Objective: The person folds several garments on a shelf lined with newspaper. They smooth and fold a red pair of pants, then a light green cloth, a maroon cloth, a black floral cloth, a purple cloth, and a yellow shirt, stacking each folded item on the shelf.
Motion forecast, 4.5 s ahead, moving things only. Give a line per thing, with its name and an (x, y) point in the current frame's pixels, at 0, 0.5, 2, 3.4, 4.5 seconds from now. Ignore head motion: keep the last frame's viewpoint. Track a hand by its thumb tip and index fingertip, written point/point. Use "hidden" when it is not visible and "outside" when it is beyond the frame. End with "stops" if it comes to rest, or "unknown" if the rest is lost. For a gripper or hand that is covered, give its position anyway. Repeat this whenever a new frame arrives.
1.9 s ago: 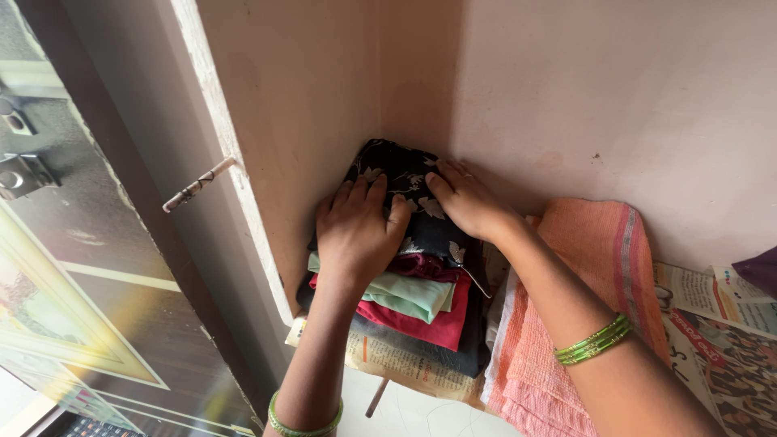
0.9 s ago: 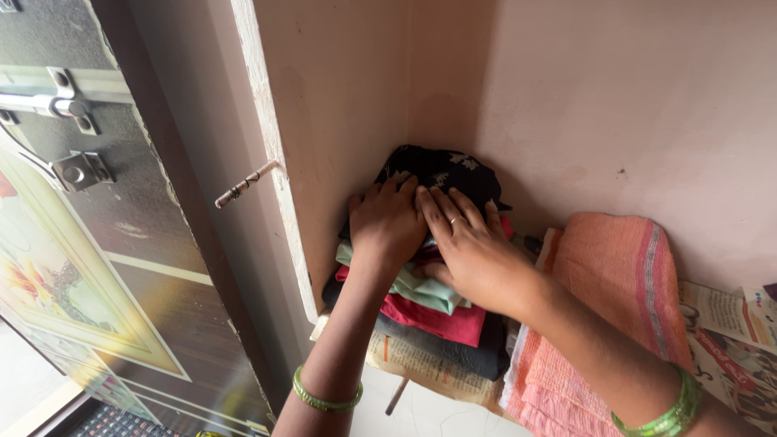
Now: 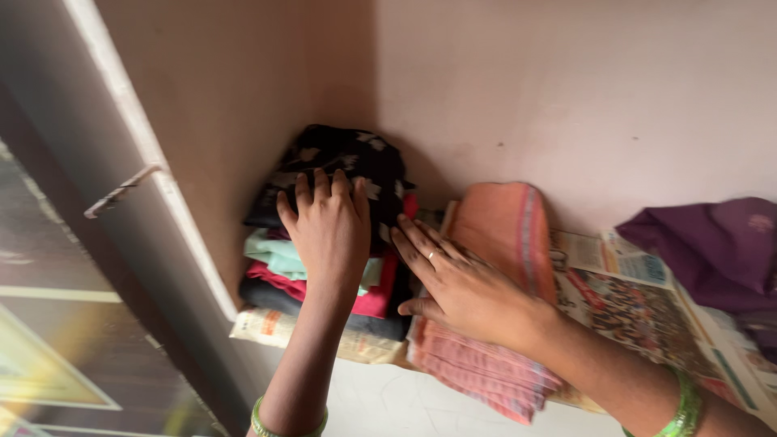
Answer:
purple cloth: (716, 255) (716, 255) outside (711, 262) (744, 301)
left hand: (359, 183)/(337, 172) (548, 255)/(514, 215) (630, 240)/(632, 201) (626, 125)/(631, 138) (630, 247)/(616, 238)
right hand: (399, 312)/(400, 233) (585, 314)/(574, 250) (769, 242)/(770, 227) (726, 349)/(740, 274) outside

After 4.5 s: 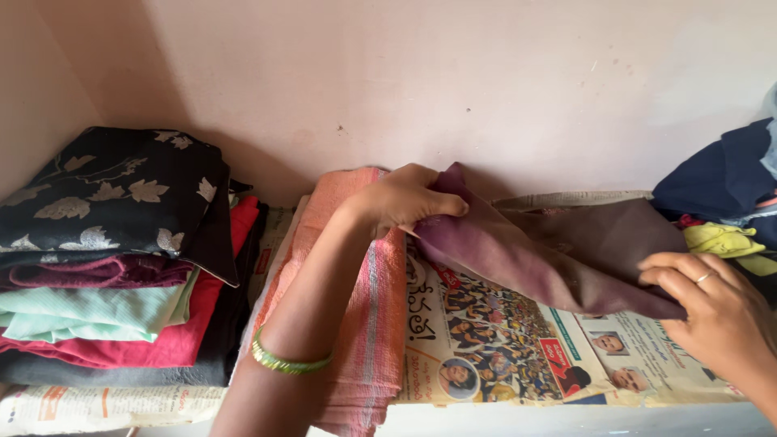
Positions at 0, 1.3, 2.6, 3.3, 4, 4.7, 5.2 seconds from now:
purple cloth: (552, 252) (561, 281) (581, 274) (565, 280) (557, 267) (480, 267) (479, 260)
left hand: (463, 213)/(458, 203) (465, 320)/(426, 320) (476, 276)/(465, 233) (476, 270)/(457, 232) (565, 311)/(552, 271) (551, 331)/(551, 295) (512, 336)/(483, 286)
right hand: (667, 308)/(651, 281) (685, 344)/(640, 296) (477, 275)/(477, 230) (675, 237)/(716, 216) (672, 298)/(724, 289) (495, 319)/(484, 282) (498, 303)/(495, 270)

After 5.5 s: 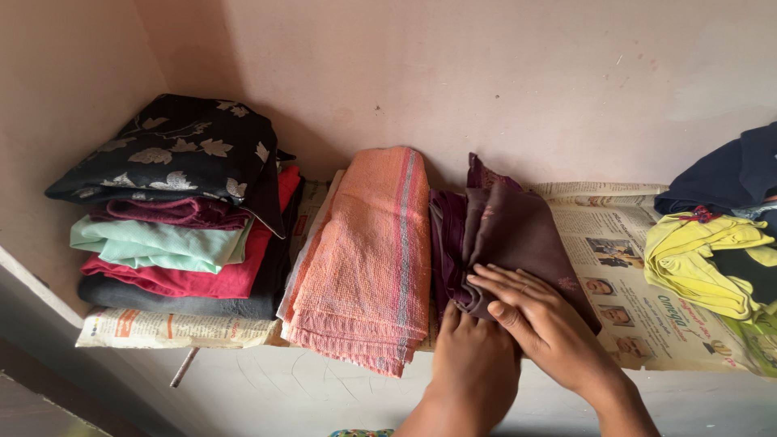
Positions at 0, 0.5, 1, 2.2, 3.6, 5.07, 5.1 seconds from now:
purple cloth: (510, 243) (508, 231) (521, 253) (427, 127) (451, 166) (526, 237) (526, 237)
left hand: (517, 344)/(498, 312) (576, 291)/(579, 248) (521, 259)/(505, 220) (382, 141)/(419, 166) (444, 229)/(432, 188) (396, 236)/(396, 220) (400, 236)/(397, 223)
right hand: (490, 306)/(477, 277) (475, 342)/(472, 306) (575, 253)/(578, 239) (453, 129)/(451, 59) (505, 193)/(502, 147) (422, 218)/(404, 227) (419, 215)/(402, 226)

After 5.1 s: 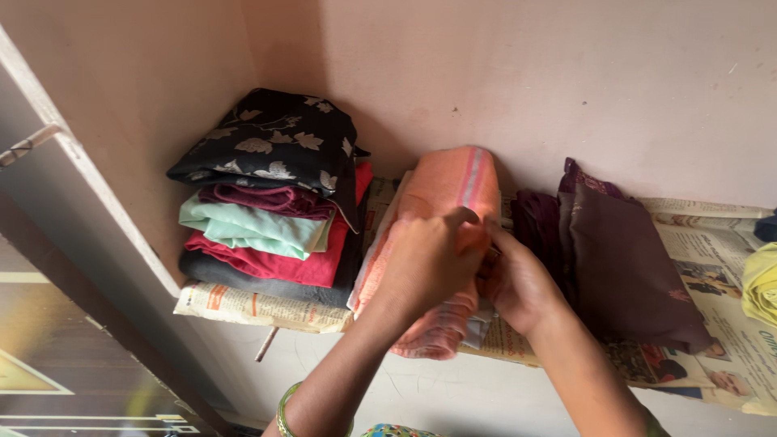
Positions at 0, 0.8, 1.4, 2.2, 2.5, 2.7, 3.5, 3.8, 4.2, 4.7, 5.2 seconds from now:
purple cloth: (617, 261) (617, 261) (617, 261) (617, 261) (617, 261) (617, 261) (609, 254) (618, 240) (560, 156) (450, 229) (451, 228)
orange striped towel: (437, 243) (421, 169) (272, 138) (245, 154) stops
left hand: (480, 240)/(474, 226) (361, 161)/(376, 142) (227, 126)/(199, 79) (333, 137)/(293, 114) (492, 212)/(470, 169) (553, 259)/(527, 198) (567, 248)/(507, 220) (583, 265)/(522, 206) (509, 188)/(487, 99) (413, 225)/(395, 173) (427, 226)/(393, 178)
right hand: (494, 221)/(471, 229) (479, 116)/(451, 107) (324, 95)/(330, 98) (425, 140)/(441, 111) (574, 163)/(588, 133) (631, 204)/(653, 177) (643, 264)/(661, 216) (647, 250)/(643, 204) (592, 193)/(606, 130) (470, 251)/(487, 212) (482, 245)/(509, 208)

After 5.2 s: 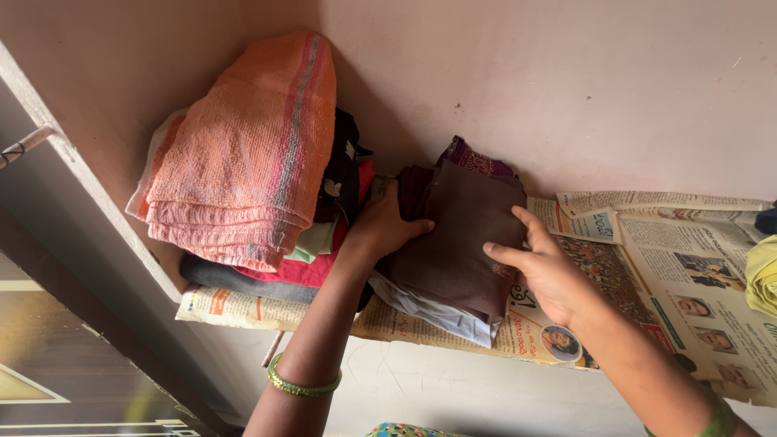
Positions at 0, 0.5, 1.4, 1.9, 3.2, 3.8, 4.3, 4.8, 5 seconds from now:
purple cloth: (455, 231) (447, 222) (431, 232) (437, 238) (413, 246) stops
orange striped towel: (243, 154) (243, 154) (243, 154) (243, 154) (243, 154) (246, 167) (251, 166) (292, 134) (387, 147)
left hand: (430, 229)/(392, 178) (410, 224)/(380, 179) (441, 245)/(425, 203) (438, 240)/(418, 200) (400, 240)/(400, 206) (397, 240)/(388, 213) (412, 236)/(394, 211) (384, 234)/(380, 204) (398, 237)/(392, 201)
right hand: (489, 249)/(514, 210) (468, 239)/(479, 186) (399, 208)/(402, 185) (424, 200)/(440, 174) (439, 211)/(439, 202) (315, 126)/(306, 133) (278, 128)/(294, 127) (358, 75)/(338, 75) (447, 100)/(421, 99)

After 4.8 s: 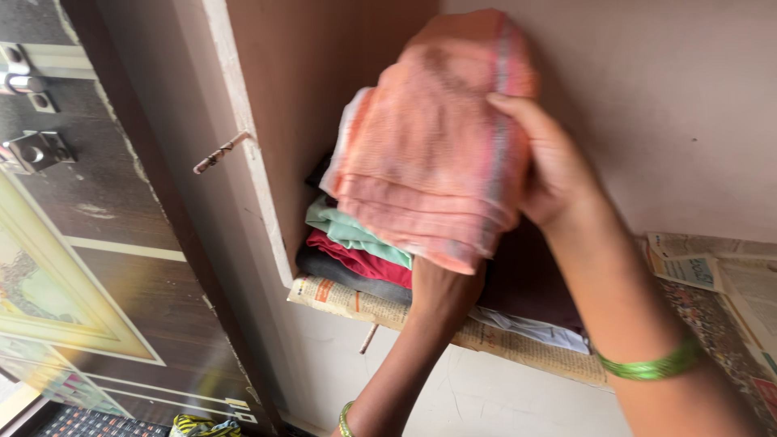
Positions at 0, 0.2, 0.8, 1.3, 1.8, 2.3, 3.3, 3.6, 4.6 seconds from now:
orange striped towel: (431, 143) (510, 164) (527, 256) (517, 258) (526, 268) stops
left hand: (477, 244)/(475, 216) (498, 247)/(497, 213) (527, 353)/(536, 306) (564, 414)/(505, 411) (544, 239)/(523, 197) (520, 250)/(503, 209) (521, 244)/(504, 209) (521, 242)/(495, 212) (520, 246)/(494, 212)
right hand: (499, 99)/(470, 97) (574, 127)/(539, 124) (566, 224)/(552, 223) (539, 226)/(561, 218) (549, 212)/(568, 185) (520, 226)/(510, 197) (515, 229)/(525, 202) (528, 232)/(560, 204) (561, 324)/(563, 272)

